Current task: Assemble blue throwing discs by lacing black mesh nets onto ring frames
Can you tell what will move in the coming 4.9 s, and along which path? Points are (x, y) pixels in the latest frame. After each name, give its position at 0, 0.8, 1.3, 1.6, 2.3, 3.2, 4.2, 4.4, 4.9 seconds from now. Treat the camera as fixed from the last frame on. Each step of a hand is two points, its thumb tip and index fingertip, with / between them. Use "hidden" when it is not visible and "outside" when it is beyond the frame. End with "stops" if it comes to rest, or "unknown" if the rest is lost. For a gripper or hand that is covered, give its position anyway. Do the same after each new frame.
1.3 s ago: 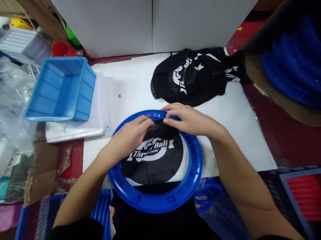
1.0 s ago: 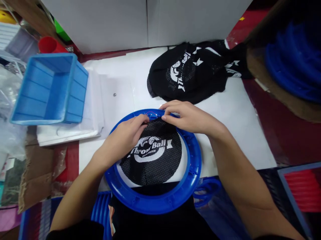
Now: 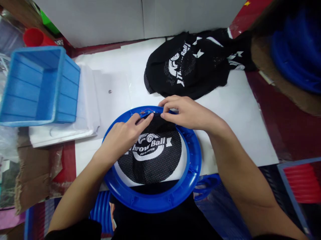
blue plastic ring frame: (151, 159) (152, 161) (152, 161) (151, 162) (151, 162) (148, 177) (149, 172) (149, 169) (150, 168)
black Throw Ball mesh net: (149, 149) (150, 150) (149, 150) (148, 150) (149, 151) (150, 170) (149, 170) (150, 168) (151, 166)
left hand: (134, 126)/(150, 115) (135, 125)/(152, 114) (134, 126)/(149, 113) (135, 124)/(149, 112) (135, 144)/(137, 137) (153, 198)/(154, 193) (143, 202)/(152, 209) (144, 202)/(151, 208) (146, 210)/(154, 211)
right hand: (162, 114)/(166, 121) (160, 115)/(164, 120) (162, 115)/(164, 120) (162, 114)/(165, 119) (160, 111)/(158, 108) (162, 194)/(157, 195) (163, 206)/(158, 212) (165, 202)/(160, 210) (167, 203)/(164, 209)

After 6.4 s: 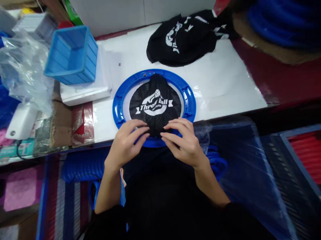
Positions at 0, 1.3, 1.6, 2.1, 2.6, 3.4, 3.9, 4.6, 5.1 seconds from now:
blue plastic ring frame: (154, 108) (157, 120) (156, 119) (157, 119) (157, 119) (155, 119) (156, 127) (158, 132) (158, 131)
black Throw Ball mesh net: (155, 105) (155, 119) (152, 117) (151, 116) (152, 116) (151, 117) (156, 122) (157, 127) (157, 126)
left hand: (146, 134)/(150, 129) (137, 116)/(131, 112) (122, 113)/(123, 114) (119, 112)/(121, 115) (120, 109)/(122, 111) (118, 114)/(120, 118) (132, 123)/(130, 119) (148, 98)/(149, 99) (148, 92)/(149, 94)
right hand: (166, 137)/(160, 136) (130, 107)/(130, 112) (127, 104)/(125, 104) (122, 104)/(123, 106) (120, 103)/(121, 105) (138, 93)/(142, 94) (176, 102)/(171, 100) (160, 100)/(160, 100) (159, 91)/(161, 92)

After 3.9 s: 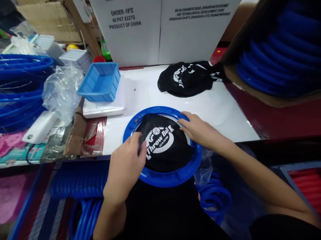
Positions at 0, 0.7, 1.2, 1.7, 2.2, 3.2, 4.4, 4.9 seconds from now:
blue plastic ring frame: (162, 147) (163, 151) (163, 150) (164, 151) (163, 151) (164, 151) (166, 157) (166, 159)
black Throw Ball mesh net: (162, 142) (163, 146) (162, 145) (163, 145) (162, 145) (162, 145) (165, 152) (165, 152)
left hand: (143, 141)/(141, 136) (157, 119)/(158, 120) (158, 115)/(159, 116) (157, 114)/(163, 115) (155, 116)/(163, 115) (155, 112)/(158, 112) (148, 133)/(145, 128) (142, 126)/(142, 128)
right hand: (181, 126)/(177, 124) (168, 122)/(167, 122) (167, 115)/(169, 116) (166, 112)/(165, 112) (169, 113)/(166, 112) (158, 112)/(158, 114) (160, 129)/(153, 125) (157, 120)/(157, 120)

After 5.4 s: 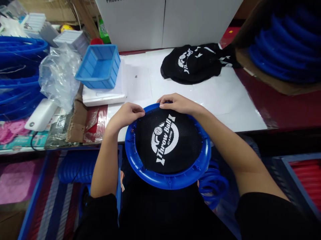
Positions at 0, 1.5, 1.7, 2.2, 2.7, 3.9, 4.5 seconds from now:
black Throw Ball mesh net: (167, 140) (167, 140) (167, 139) (166, 139) (166, 139) (165, 139) (165, 147)
left hand: (145, 115)/(145, 116) (145, 114)/(143, 115) (146, 113)/(144, 115) (150, 110)/(150, 111) (151, 108)/(151, 111) (149, 113)/(146, 116) (160, 128)/(160, 118)
right hand: (159, 107)/(161, 108) (160, 105)/(160, 107) (160, 106)/(160, 107) (159, 105)/(159, 107) (159, 105)/(159, 107) (174, 108)/(173, 110) (178, 127)/(174, 123)

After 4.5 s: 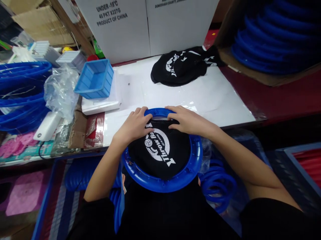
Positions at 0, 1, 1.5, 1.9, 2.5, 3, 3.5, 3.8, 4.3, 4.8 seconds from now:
left hand: (153, 129)/(153, 120) (153, 115)/(152, 118) (152, 117)/(151, 118) (151, 115)/(151, 119) (153, 115)/(151, 118) (158, 114)/(156, 117) (159, 111)/(159, 113) (158, 112)/(159, 114) (157, 113)/(157, 113) (155, 113)/(157, 116)
right hand: (170, 127)/(166, 123) (172, 117)/(175, 118) (172, 116)/(173, 118) (174, 117)/(175, 120) (166, 114)/(167, 117) (168, 112)/(169, 115) stops

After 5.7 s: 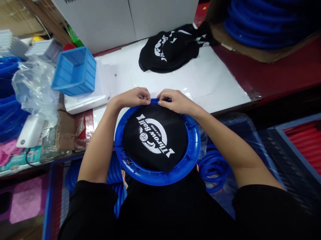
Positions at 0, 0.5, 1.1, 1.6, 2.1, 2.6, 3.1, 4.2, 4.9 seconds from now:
blue plastic ring frame: (157, 142) (158, 142) (161, 142) (157, 137) (161, 137) (163, 142) (163, 143) (164, 141) (164, 140)
black Throw Ball mesh net: (154, 137) (155, 137) (158, 136) (154, 133) (157, 135) (161, 141) (161, 139) (163, 138) (163, 138)
left hand: (149, 104)/(148, 106) (148, 105)/(148, 106) (143, 110)/(141, 111) (146, 114)/(145, 106) (147, 122)/(151, 110) (151, 123)/(148, 115) (144, 108)/(146, 111) (145, 109)/(145, 106) (145, 109)/(143, 107)
right hand: (159, 103)/(162, 105) (158, 103)/(161, 105) (161, 98)/(161, 101) (169, 124)/(170, 115) (165, 114)/(162, 117) (176, 122)/(179, 122) (179, 111)/(183, 111) (181, 105)/(185, 108) (180, 106)/(183, 108)

